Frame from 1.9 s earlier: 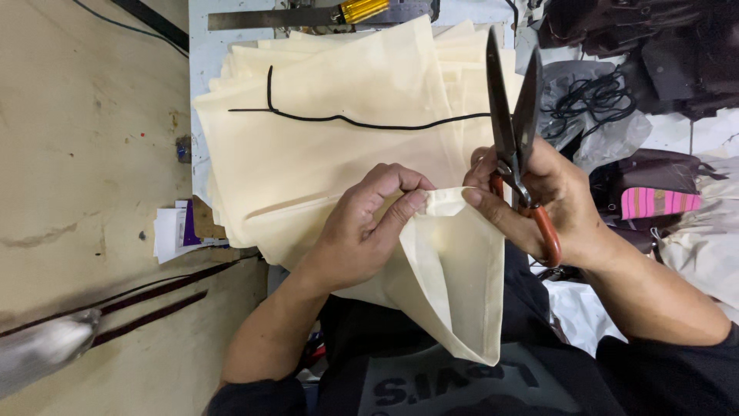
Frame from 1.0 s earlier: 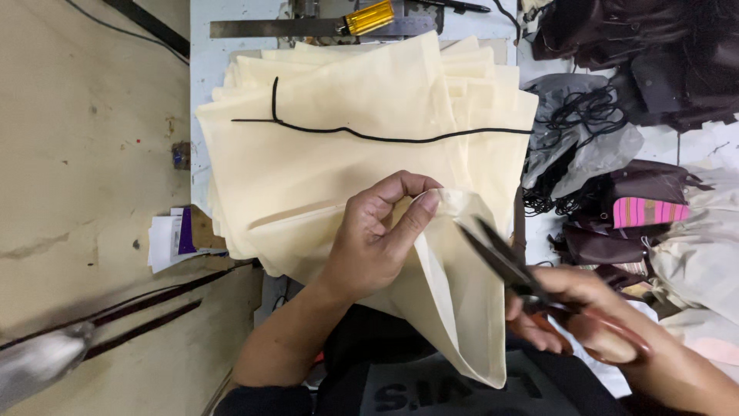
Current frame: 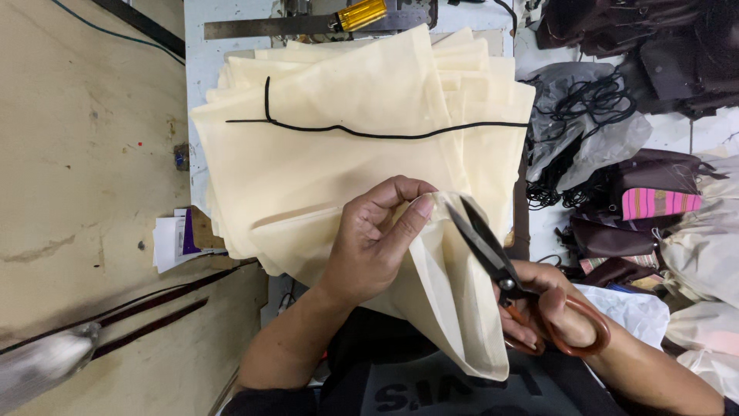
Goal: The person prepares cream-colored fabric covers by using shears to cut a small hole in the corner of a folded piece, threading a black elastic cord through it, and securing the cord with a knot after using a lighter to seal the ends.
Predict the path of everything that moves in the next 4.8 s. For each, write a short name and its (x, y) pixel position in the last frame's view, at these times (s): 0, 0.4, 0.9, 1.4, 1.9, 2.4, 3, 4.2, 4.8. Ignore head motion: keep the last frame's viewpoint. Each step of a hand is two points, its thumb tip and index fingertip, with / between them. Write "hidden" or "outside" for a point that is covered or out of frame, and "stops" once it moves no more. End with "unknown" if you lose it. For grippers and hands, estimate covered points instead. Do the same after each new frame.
shears with red-brown handles: (508, 283) (501, 288) (497, 287) (497, 286) (564, 240) outside outside outside hidden
cream fabric cover: (430, 277) (429, 278) (426, 285) (428, 285) (434, 281) (391, 274) (384, 262) outside (292, 222)
black elastic cord: (372, 135) (372, 135) (372, 135) (372, 135) (372, 135) (372, 135) (372, 135) hidden (438, 181)
left hand: (428, 203)/(437, 200) (429, 206)/(439, 202) (433, 207)/(443, 200) (436, 210)/(445, 202) (429, 204)/(437, 200) (401, 183)/(404, 183) (400, 188)/(402, 180) outside (380, 201)/(389, 181)
right hand: (556, 295)/(488, 306) (549, 299)/(484, 315) (542, 306)/(480, 314) (540, 299)/(478, 311) (590, 257)/(529, 246) outside outside outside (405, 191)/(405, 190)

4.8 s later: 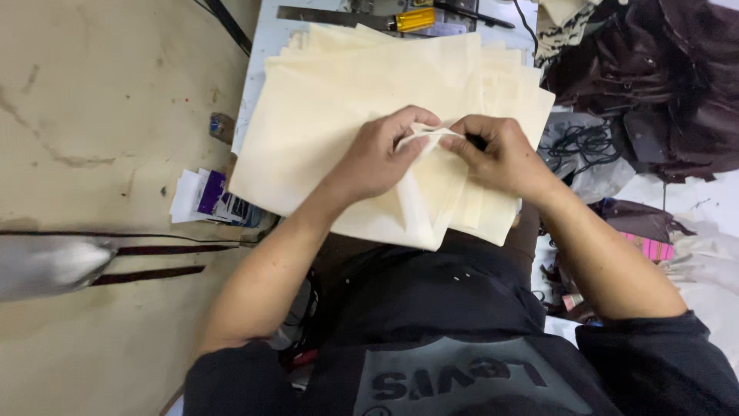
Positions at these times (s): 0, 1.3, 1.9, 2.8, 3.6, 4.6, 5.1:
cream fabric cover: (341, 156) (360, 139) (361, 146) (374, 144) (439, 176) (394, 148) (435, 190)
black elastic cord: (473, 140) (531, 172) (538, 184) (538, 180) hidden (506, 167) (527, 160)
left hand: (425, 143)/(437, 126) (450, 141)/(456, 142) (459, 161)/(460, 159) (469, 161)/(475, 156) (417, 162)/(453, 144) (487, 160)/(481, 155) (459, 150)/(453, 152)
right hand: (445, 144)/(444, 145) (497, 159)/(497, 164) (507, 170)/(511, 178) (508, 166)/(502, 168) (508, 165)/(510, 159) (484, 179)/(489, 164) (510, 169)/(516, 160)

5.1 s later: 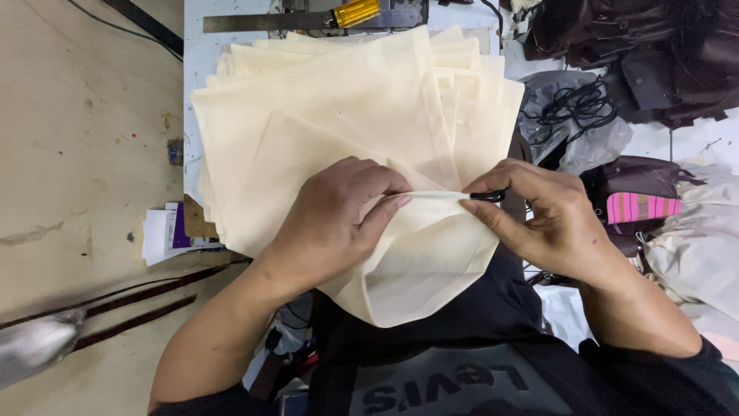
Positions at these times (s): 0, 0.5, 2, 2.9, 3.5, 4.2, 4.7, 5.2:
cream fabric cover: (387, 243) (396, 225) (381, 150) (376, 114) (376, 113) (389, 120) (375, 132) (384, 126)
black elastic cord: (487, 196) (506, 190) hidden hidden hidden hidden (444, 248) (403, 274)
left hand: (406, 197)/(402, 198) (400, 190)/(389, 200) (396, 197)/(410, 197) (361, 184)/(363, 188) (363, 216)/(370, 213) (302, 207)/(313, 194) (336, 211)/(332, 211) (261, 196)/(282, 168)
right hand: (469, 207)/(476, 195) (502, 201)/(522, 162) (445, 209)/(445, 197) (472, 193)/(484, 194) (408, 212)/(406, 210) (389, 205)/(384, 201) (415, 206)/(414, 200) (392, 204)/(394, 197)

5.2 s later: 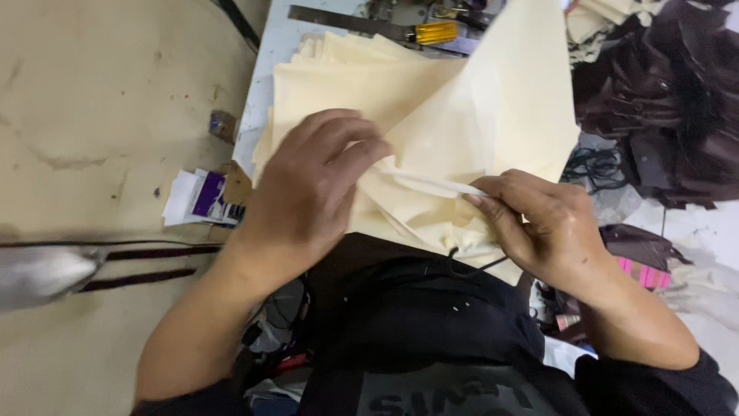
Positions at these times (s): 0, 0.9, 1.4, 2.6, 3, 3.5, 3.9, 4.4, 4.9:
cream fabric cover: (491, 127) (511, 142) (517, 149) (523, 158) (497, 141) (534, 167) (524, 166) (515, 186) (535, 181)
black elastic cord: (476, 267) (468, 259) (464, 254) hidden (473, 242) (450, 242) (464, 240) (444, 235) (463, 235)
left hand: (353, 167)/(386, 145) (406, 185)/(426, 177) (422, 178)/(426, 173) (443, 191)/(449, 182) (418, 178)/(431, 175) (427, 188)/(445, 182) (420, 194)/(440, 186) (440, 186)/(453, 175) (429, 197)/(439, 203)
right hand: (474, 201)/(473, 196) (500, 209)/(492, 196) (492, 200)/(484, 188) (496, 206)/(496, 198) (498, 234)/(516, 178) (511, 202)/(511, 191) (532, 224)/(541, 221) (520, 203)/(517, 200) (531, 219)/(557, 223)

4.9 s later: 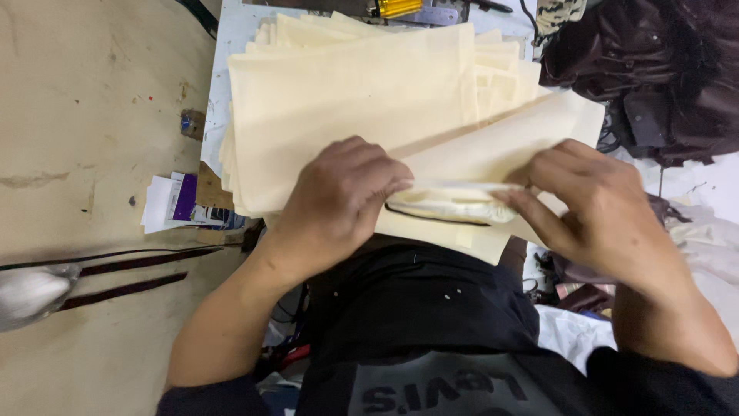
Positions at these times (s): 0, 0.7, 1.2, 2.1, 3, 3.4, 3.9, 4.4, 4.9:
cream fabric cover: (502, 156) (502, 164) (505, 169) (507, 179) (500, 189) (500, 198) stops
black elastic cord: (433, 220) (445, 221) (443, 235) (430, 180) (417, 182) (424, 188) (428, 197) (428, 213) (431, 211)
left hand: (394, 183)/(405, 189) (417, 185)/(426, 185) (442, 203)/(440, 201) (464, 202)/(441, 169) (445, 192)/(450, 174) (451, 190)/(454, 191) (457, 197)/(461, 201) (464, 216)/(465, 195) (463, 207)/(464, 202)
right hand: (501, 197)/(530, 198) (506, 178)/(493, 171) (507, 182)/(503, 188) (517, 179)/(536, 196) (522, 182)/(519, 188) (522, 188)/(515, 189) (522, 196)/(510, 199) (523, 195)/(509, 194) (521, 201)/(507, 200)

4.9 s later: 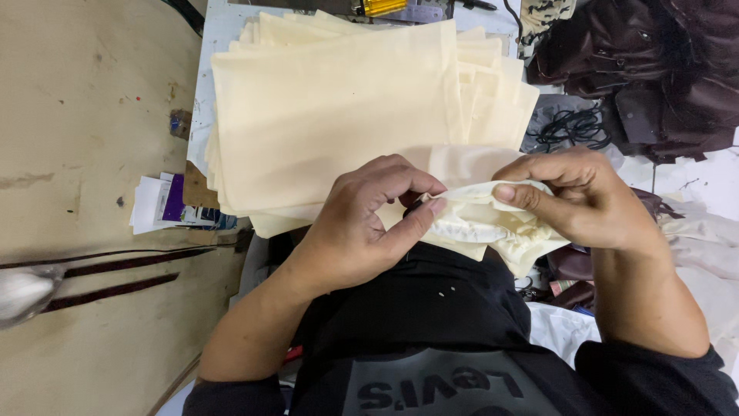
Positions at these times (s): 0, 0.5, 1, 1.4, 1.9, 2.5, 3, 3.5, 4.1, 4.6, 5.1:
cream fabric cover: (479, 199) (479, 199) (473, 196) (414, 54) (352, 84) (300, 97) (260, 120) (259, 115) (202, 88) (203, 84) (233, 99)
black elastic cord: (411, 208) (409, 208) (407, 219) (400, 176) (404, 183) (421, 186) (433, 171) (407, 171) (393, 161) (393, 138) (376, 147)
left hand: (440, 203)/(441, 198) (441, 196)/(444, 202) (432, 182)/(441, 169) (373, 146)/(361, 120) (318, 118)/(312, 128) (398, 182)/(385, 168) (365, 164)/(359, 178) (347, 159)/(348, 179) (302, 151)/(287, 160) (302, 124)/(297, 142) (311, 141)/(311, 155)
right hand: (501, 197)/(488, 197) (493, 206)/(482, 207) (457, 176)/(461, 150) (380, 188)/(396, 166) (423, 201)/(416, 188) (451, 195)/(440, 190) (495, 183)/(498, 176) (429, 177)/(431, 159) (463, 112)/(439, 98) (406, 67)/(403, 41) (391, 148)/(390, 136)

